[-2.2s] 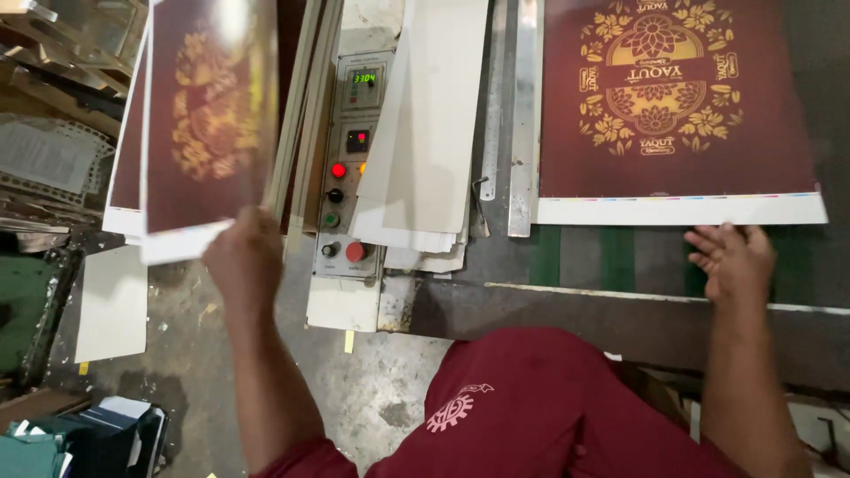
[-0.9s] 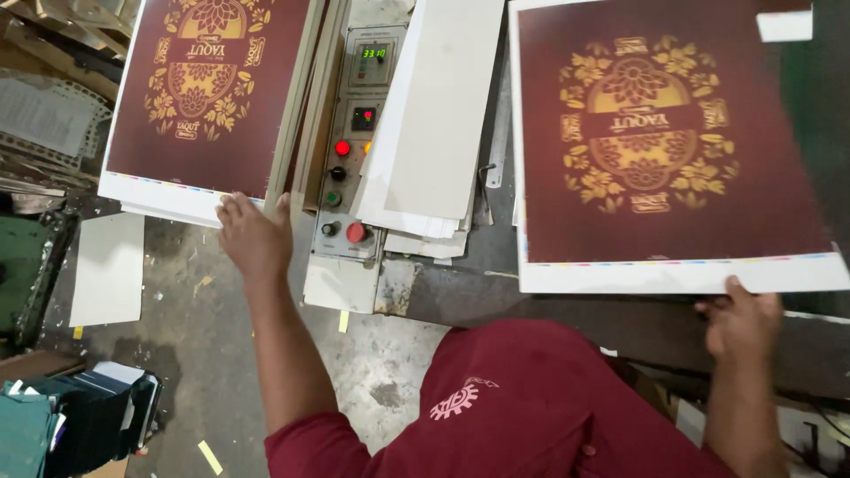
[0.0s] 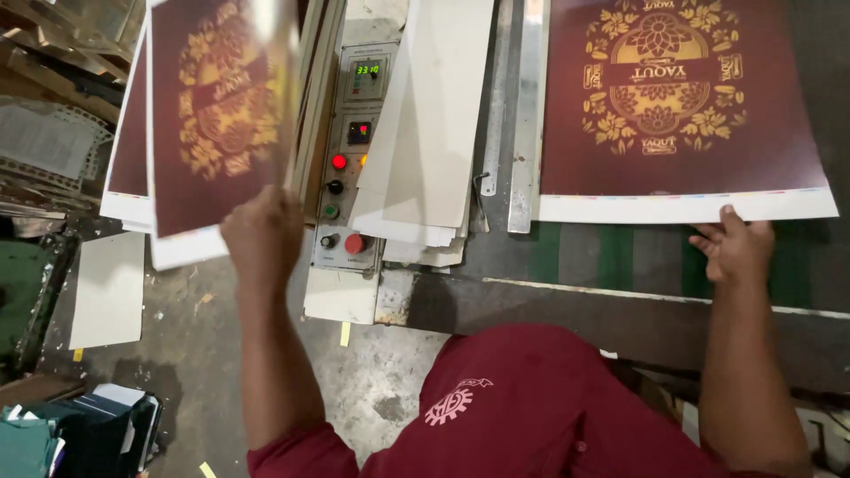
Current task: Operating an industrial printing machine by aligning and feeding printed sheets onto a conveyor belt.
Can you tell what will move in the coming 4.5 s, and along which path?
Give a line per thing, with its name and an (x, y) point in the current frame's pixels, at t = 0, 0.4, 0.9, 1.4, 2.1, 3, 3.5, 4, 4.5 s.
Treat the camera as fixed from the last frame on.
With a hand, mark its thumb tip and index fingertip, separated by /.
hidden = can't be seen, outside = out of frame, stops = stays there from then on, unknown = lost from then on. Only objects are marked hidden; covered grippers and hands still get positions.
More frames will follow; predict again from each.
maroon and gold printed sheet: (660, 74) (660, 31) (660, 31) (660, 31) hidden hidden hidden hidden hidden
maroon and gold printed sheet: (226, 96) (320, 140) (444, 148) (622, 130) (676, 124) outside outside outside hidden
maroon and gold printed sheet: (127, 139) (127, 139) (127, 139) (127, 139) (229, 54) (321, 44) (409, 78) (640, 93) (659, 61)
left hand: (288, 186)/(281, 213) (456, 221)/(449, 230) (535, 227)/(525, 209) (288, 194)/(246, 187) (227, 176)/(222, 194) (349, 191)/(348, 196) (540, 207)/(534, 193) (318, 169)/(292, 150) (256, 197)/(241, 193)
right hand: (727, 209)/(735, 200) (608, 249)/(607, 235) (593, 254)/(593, 246) (725, 273)/(741, 262) (741, 275)/(751, 267) (725, 92)/(714, 93) (510, 271)/(505, 246) (710, 244)/(719, 230) (716, 203)/(726, 190)

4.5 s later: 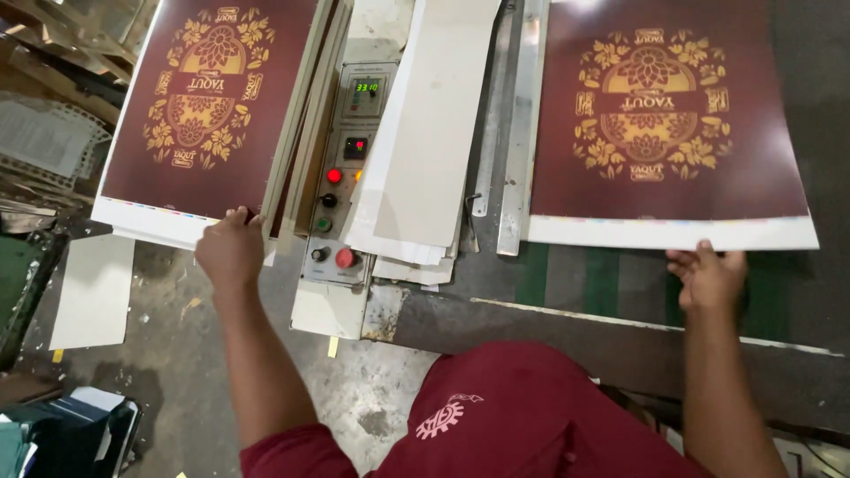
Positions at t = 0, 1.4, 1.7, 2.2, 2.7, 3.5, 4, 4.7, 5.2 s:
maroon and gold printed sheet: (651, 104) (753, 22) (753, 22) hidden hidden hidden hidden hidden hidden
maroon and gold printed sheet: (206, 88) (623, 133) (670, 156) (650, 90) (642, 68) (642, 68) hidden hidden hidden
maroon and gold printed sheet: hidden (211, 83) (211, 83) (206, 84) (326, 143) (612, 147) (659, 162) (644, 57) (644, 57)
maroon and gold printed sheet: hidden hidden hidden (154, 123) (154, 123) (154, 123) (210, 93) (227, 141) (428, 153)
left hand: (254, 215)/(239, 210) (332, 197)/(329, 186) (267, 219)/(229, 218) (227, 206)/(220, 224) (450, 206)/(444, 215) (297, 201)/(268, 188) (262, 219)/(243, 211) (321, 226)/(325, 226) (560, 246)/(550, 229)
right hand: (704, 240)/(713, 228) (687, 283)/(695, 271) (739, 307)/(746, 298) (704, 222)/(704, 215) (545, 267)/(539, 248) (691, 290)/(700, 283) (712, 304)/(726, 293) (639, 243)/(639, 232) (539, 278)/(532, 275)

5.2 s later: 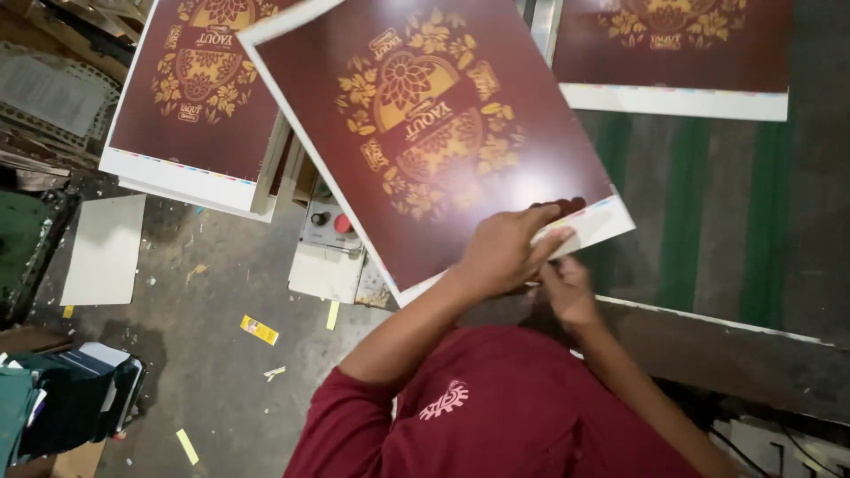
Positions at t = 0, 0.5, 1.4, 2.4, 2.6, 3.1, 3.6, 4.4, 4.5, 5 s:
maroon and gold printed sheet: (428, 117) (628, 138) (661, 74) outside outside hidden hidden hidden hidden hidden
maroon and gold printed sheet: (206, 50) (206, 50) (203, 54) (515, 176) (611, 157) (666, 156) (658, 73) outside stops
maroon and gold printed sheet: hidden hidden (201, 152) (201, 152) (201, 152) (201, 152) (136, 97) (390, 139) (452, 133) (659, 151)
left hand: (562, 226)/(553, 209) (276, 173)/(227, 160) (222, 179)/(214, 193) (483, 235)/(472, 214) (331, 210)/(317, 194) (257, 196)/(221, 187) (233, 203)/(236, 214) (508, 252)/(493, 233) (421, 220)/(413, 200) (235, 186)/(198, 178)
right hand: (539, 261)/(533, 258) (675, 312)/(678, 300) (690, 222)/(686, 214) (597, 276)/(599, 265) (685, 293)/(698, 282) (724, 302)/(745, 287) (702, 206)/(697, 201) (553, 245)/(543, 246) (595, 252)/(598, 241) (739, 328)/(761, 315)

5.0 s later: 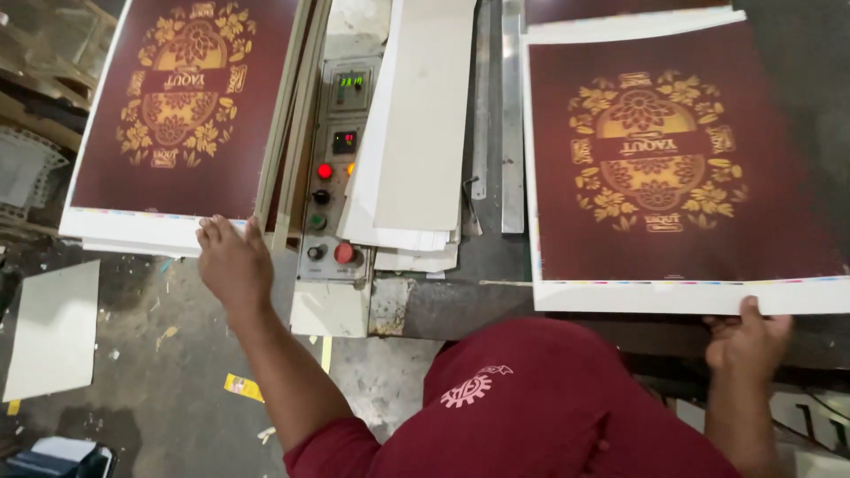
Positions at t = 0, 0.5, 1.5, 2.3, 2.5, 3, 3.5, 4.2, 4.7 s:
maroon and gold printed sheet: (651, 149) (645, 114) (629, 17) (629, 17) hidden hidden hidden hidden hidden
maroon and gold printed sheet: (183, 84) (197, 88) (461, 160) (652, 163) (660, 152) (639, 80) (652, 29) (652, 29) hidden
maroon and gold printed sheet: hidden (255, 167) (255, 167) (192, 85) (195, 84) (250, 130) (390, 144) (613, 145) (649, 143)
maroon and gold printed sheet: hidden hidden hidden (266, 175) (266, 175) (266, 175) (266, 175) (266, 175) (209, 88)
left hand: (252, 221)/(210, 217) (205, 201)/(206, 229) (494, 228)/(480, 205) (233, 223)/(216, 237) (200, 200)/(194, 223) (345, 187)/(335, 208) (558, 215)/(538, 223) (243, 216)/(204, 211) (223, 226)/(214, 235)
right hand: (749, 297)/(764, 283) (730, 233)/(747, 222) (596, 254)/(599, 249) (754, 302)/(775, 284) (741, 288)/(763, 273) (715, 183)/(721, 177) (528, 284)/(521, 257) (718, 286)/(729, 270) (728, 291)/(739, 279)

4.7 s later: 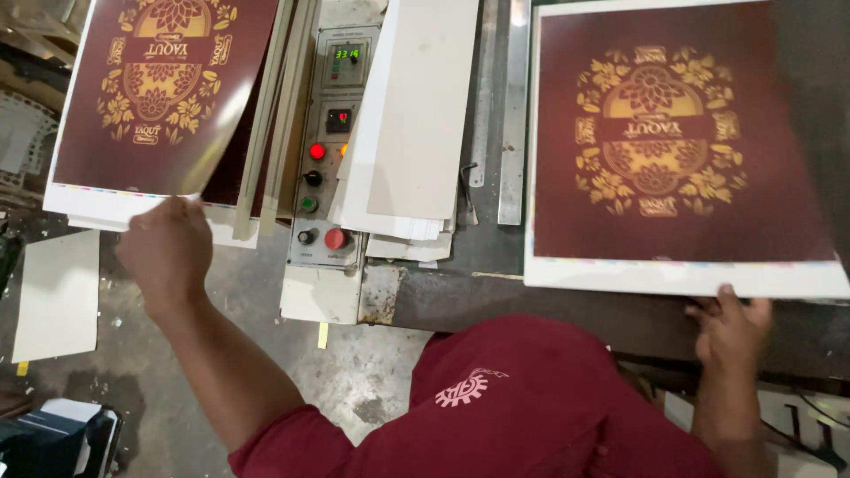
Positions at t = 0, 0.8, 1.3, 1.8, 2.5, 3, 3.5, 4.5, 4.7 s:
maroon and gold printed sheet: (655, 130) (647, 31) (647, 31) (647, 31) hidden hidden hidden hidden hidden
maroon and gold printed sheet: (165, 56) (307, 132) (473, 130) (637, 142) (643, 92) (639, 20) (639, 20) hidden hidden
maroon and gold printed sheet: (232, 166) (232, 166) (232, 166) (232, 166) (180, 94) (313, 111) (500, 124) (645, 129) (640, 86)
maroon and gold printed sheet: hidden hidden hidden hidden (70, 145) (70, 145) (70, 145) (163, 64) (160, 64)
left hand: (203, 203)/(194, 211) (486, 203)/(465, 216) (489, 213)/(472, 182) (244, 204)/(191, 192) (230, 160)/(232, 188) (459, 202)/(454, 196) (510, 212)/(508, 181) (197, 187)/(191, 204) (195, 190)/(190, 207)
right hand: (724, 284)/(736, 272) (572, 246)/(568, 228) (606, 254)/(604, 246) (735, 293)/(745, 278) (715, 222)/(724, 210) (606, 231)/(608, 214) (612, 255)/(611, 244) (714, 275)/(721, 265) (707, 211)/(710, 202)

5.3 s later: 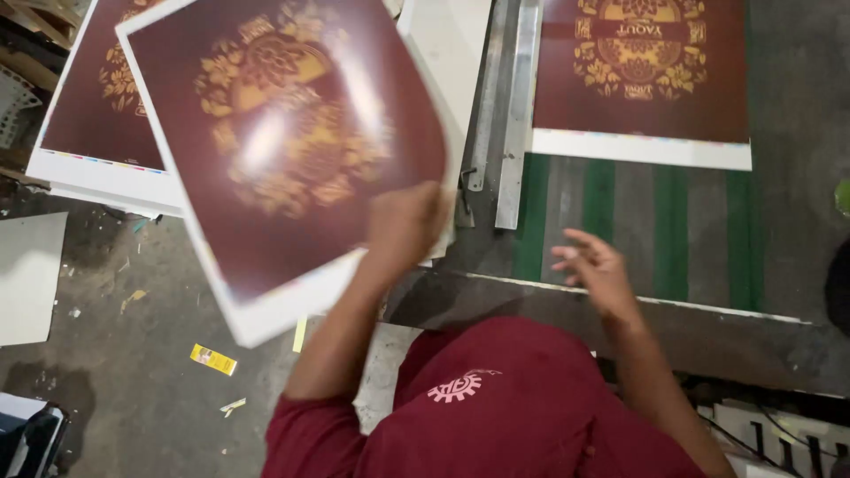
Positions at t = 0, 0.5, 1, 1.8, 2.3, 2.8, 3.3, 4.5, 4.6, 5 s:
maroon and gold printed sheet: (292, 113) (443, 140) (636, 149) (632, 70) (643, 7) (643, 7) (643, 7) hidden hidden hidden
maroon and gold printed sheet: (96, 100) (96, 100) (96, 100) (169, 35) (306, 61) (467, 103) (625, 138) (643, 6) outside outside
maroon and gold printed sheet: hidden hidden hidden (170, 41) (170, 41) (170, 41) (170, 41) (165, 20) (162, 22) (264, 54)
left hand: (450, 195)/(434, 208) (545, 226)/(536, 212) (256, 177)/(203, 169) (198, 175)/(193, 193) (438, 178)/(435, 185) (516, 202)/(504, 191) (241, 169)/(175, 165) (205, 185)/(201, 203) (198, 183)/(196, 201) (399, 183)/(392, 190)
right hand: (568, 250)/(567, 231) (576, 260)/(572, 253) (709, 301)/(727, 287) (692, 194)/(694, 185) (550, 240)/(546, 224) (588, 252)/(586, 245) (699, 297)/(716, 286) (692, 120)/(686, 116) (682, 116)/(674, 114) (519, 214)/(514, 195)

